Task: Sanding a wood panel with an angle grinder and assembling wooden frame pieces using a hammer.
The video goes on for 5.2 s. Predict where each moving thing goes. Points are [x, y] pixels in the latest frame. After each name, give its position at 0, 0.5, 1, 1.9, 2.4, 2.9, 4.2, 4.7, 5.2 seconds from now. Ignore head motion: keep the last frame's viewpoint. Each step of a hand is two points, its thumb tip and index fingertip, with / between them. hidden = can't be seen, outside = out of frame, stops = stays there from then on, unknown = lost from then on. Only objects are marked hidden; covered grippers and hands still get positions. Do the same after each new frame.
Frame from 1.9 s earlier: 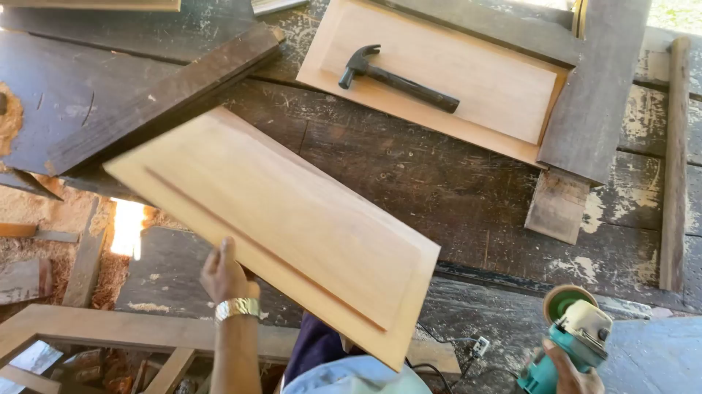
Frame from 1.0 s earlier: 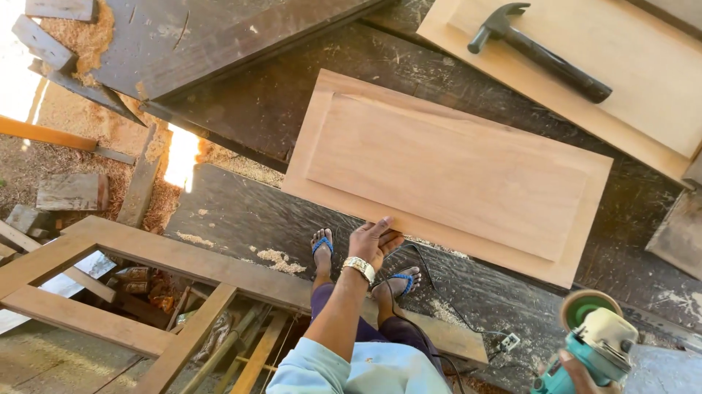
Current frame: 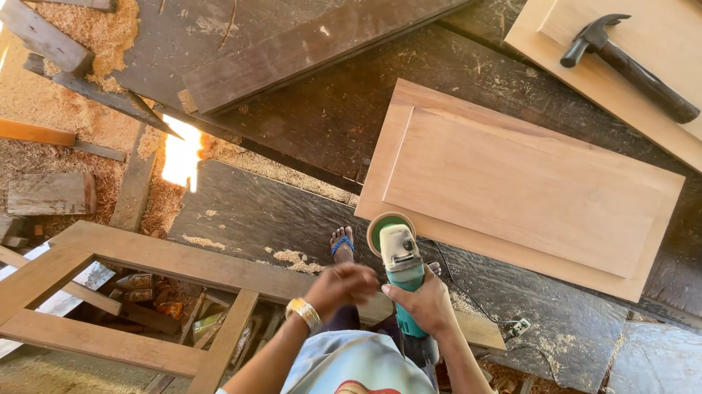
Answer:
teal angle grinder: [406, 279] [400, 277] [430, 294] [478, 312] [503, 325] [531, 336] [610, 378] [602, 380] [541, 339]
left hand: [364, 273]/[371, 273] [419, 336]/[398, 285] [444, 356]/[433, 303] [491, 380]/[479, 333] outside/[504, 348] outside/[524, 357] [488, 281]/[487, 279] [432, 234]/[432, 235] [461, 293]/[460, 298]
right hand: [387, 288]/[403, 275] [382, 284]/[398, 273] [413, 297]/[419, 288] [463, 319]/[476, 313] [489, 332]/[502, 323] [519, 340]/[528, 335] [598, 372]/[595, 365] [588, 374]/[584, 366] [526, 336]/[524, 331]

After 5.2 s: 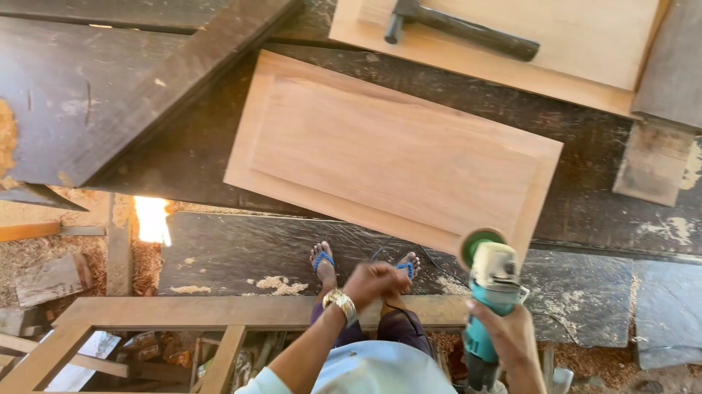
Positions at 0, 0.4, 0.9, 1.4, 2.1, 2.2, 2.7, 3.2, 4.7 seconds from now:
teal angle grinder: [489, 306] [338, 260] [300, 239] [329, 252] [367, 271] [373, 273] [410, 289] [446, 304] [512, 336]
left hand: [403, 276]/[406, 282] [355, 318]/[350, 270] [318, 290]/[319, 246] [343, 306]/[348, 266] [379, 329]/[386, 296] [385, 333]/[391, 298] [419, 350]/[423, 312] [453, 368]/[457, 331] outside/[509, 356]
right hand: [471, 306]/[476, 302] [320, 270]/[343, 255] [276, 248]/[295, 235] [306, 259]/[331, 247] [347, 278]/[369, 268] [353, 281]/[378, 272] [392, 296]/[410, 285] [428, 310]/[444, 301] [499, 336]/[499, 329]

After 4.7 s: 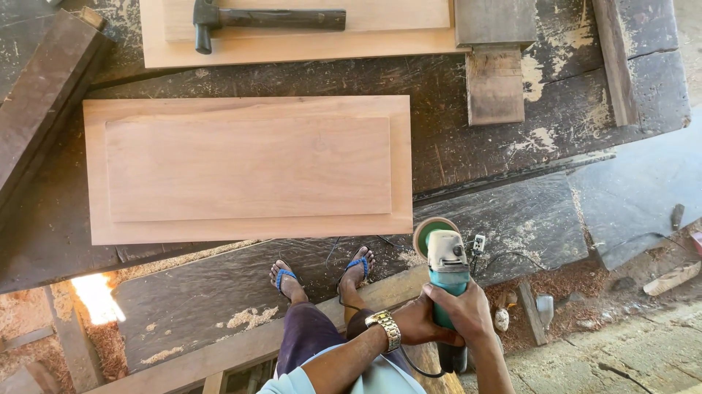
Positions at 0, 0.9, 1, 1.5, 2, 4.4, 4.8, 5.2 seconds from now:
teal angle grinder: [448, 285] [446, 294] [436, 288] [364, 239] [379, 229] hidden hidden [554, 82]
dark grooved wooden frame rail: [33, 115] [33, 115] [33, 115] [33, 115] [33, 115] [11, 157] [32, 189] [295, 288]
left hand: [459, 343]/[455, 304] [250, 224]/[257, 226] [252, 226]/[257, 229] [363, 340]/[343, 259] [374, 318]/[358, 243] [74, 202]/[48, 179] [75, 245]/[93, 219] [211, 333]/[253, 334]
right hand: [432, 289]/[438, 282] [432, 299]/[438, 294] [423, 296]/[430, 293] [375, 226]/[383, 223] [383, 216]/[395, 213] [400, 218]/[426, 196] [236, 170]/[264, 147] [427, 183]/[428, 156]

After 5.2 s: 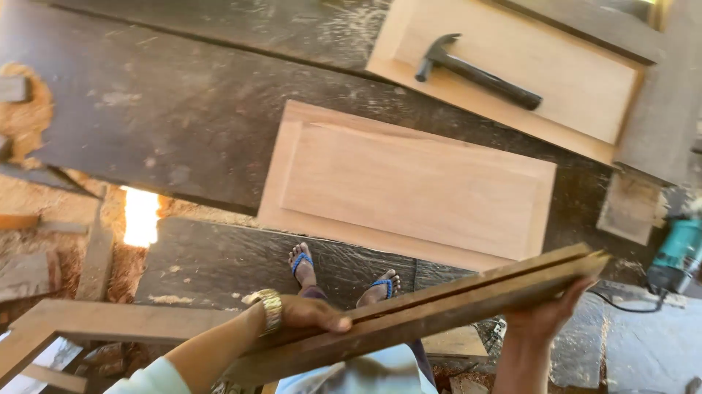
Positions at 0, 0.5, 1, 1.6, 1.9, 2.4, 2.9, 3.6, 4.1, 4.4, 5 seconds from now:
light raised wood panel: [408, 189] [408, 189] [408, 189] [408, 189] [408, 189] [439, 207] [418, 203] [395, 214] [417, 209] [408, 215] [405, 215]
dark grooved wooden frame rail: [417, 315] [403, 306] [412, 295] [407, 292] [408, 289] [417, 288] [404, 284] [419, 277] [407, 284] [404, 288] [412, 283]
left hand: [335, 325]/[341, 332] [257, 286]/[264, 277] [264, 266]/[270, 264] [269, 256]/[268, 258] [275, 253]/[272, 251] [270, 231]/[274, 237] [260, 239]/[258, 246] [267, 235]/[264, 245] [267, 228]/[263, 240] [251, 234]/[246, 238] [238, 225]/[235, 236]
right hand: [593, 291]/[568, 255] [540, 319]/[516, 313] [538, 319]/[513, 303] [540, 320]/[517, 321] [537, 317]/[515, 313] [551, 326]/[533, 335] [555, 337]/[528, 339] [574, 319]/[557, 316] [545, 302]/[540, 313] [543, 304]/[534, 311] [529, 302]/[511, 305]

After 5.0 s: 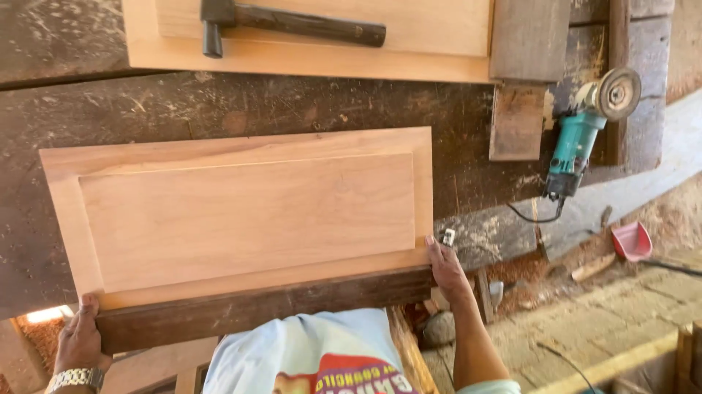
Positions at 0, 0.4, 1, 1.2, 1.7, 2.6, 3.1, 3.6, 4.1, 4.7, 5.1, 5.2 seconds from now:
light raised wood panel: [250, 220] [252, 211] [249, 200] [247, 200] [245, 207] [84, 126] [136, 115] [171, 108] [173, 99] [198, 109] [216, 99] [240, 88]
dark grooved wooden frame rail: [267, 308] [271, 296] [276, 285] [273, 284] [267, 295] [67, 69] [136, 98] [126, 31] [159, 9] [165, 15] outside outside
black claw hammer: [285, 23] [285, 23] [285, 23] [285, 23] [285, 23] [285, 23] outside outside outside outside outside outside
left hand: [82, 297]/[99, 300] [88, 285]/[106, 297] [89, 278]/[100, 285] [86, 279]/[100, 288] outside/[31, 315] [73, 168]/[38, 71] [48, 177]/[83, 92] [119, 101]/[132, 44] [152, 72]/outside [189, 69]/[145, 35] [211, 49]/[209, 35] [214, 36]/[213, 22]
right hand: [430, 239]/[422, 242] [455, 251]/[426, 252] [486, 282]/[457, 259] [486, 271]/[453, 253] [488, 228]/[481, 204] outside [325, 3]/outside outside outside [610, 109]/[689, 77] outside outside

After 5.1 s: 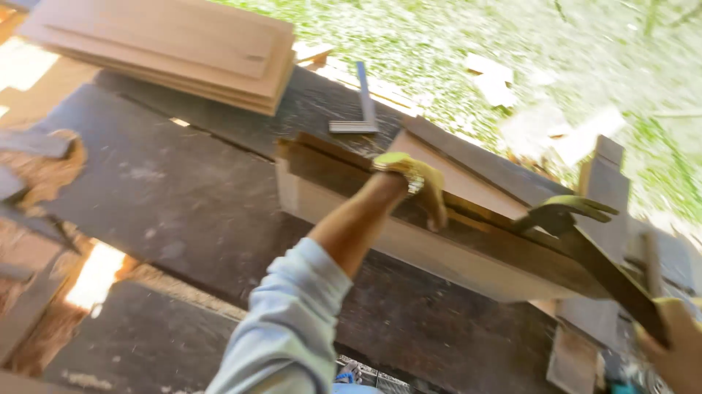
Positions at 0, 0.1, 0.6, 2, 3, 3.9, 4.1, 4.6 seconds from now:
light raised wood panel: [422, 247] [433, 249] [412, 249] [416, 248] [372, 288] [427, 296] [521, 288] [485, 231]
dark grooved wooden frame rail: [444, 213] [457, 213] [426, 192] [459, 231] [355, 361] [400, 359] [483, 286] [503, 189]
black claw hammer: [598, 263] [613, 224] [457, 99] [576, 228] outside outside outside outside
left hand: [438, 230]/[431, 223] [441, 227]/[436, 220] [442, 220]/[435, 194] [477, 226]/[463, 227] [337, 358]/[371, 342] [410, 393]/[456, 354] [471, 318]/[519, 280] [543, 238]/[533, 209]
right hand: [642, 316]/[645, 307] [632, 289]/[645, 286] [442, 179]/[461, 122] [524, 296]/[550, 272] outside outside outside outside

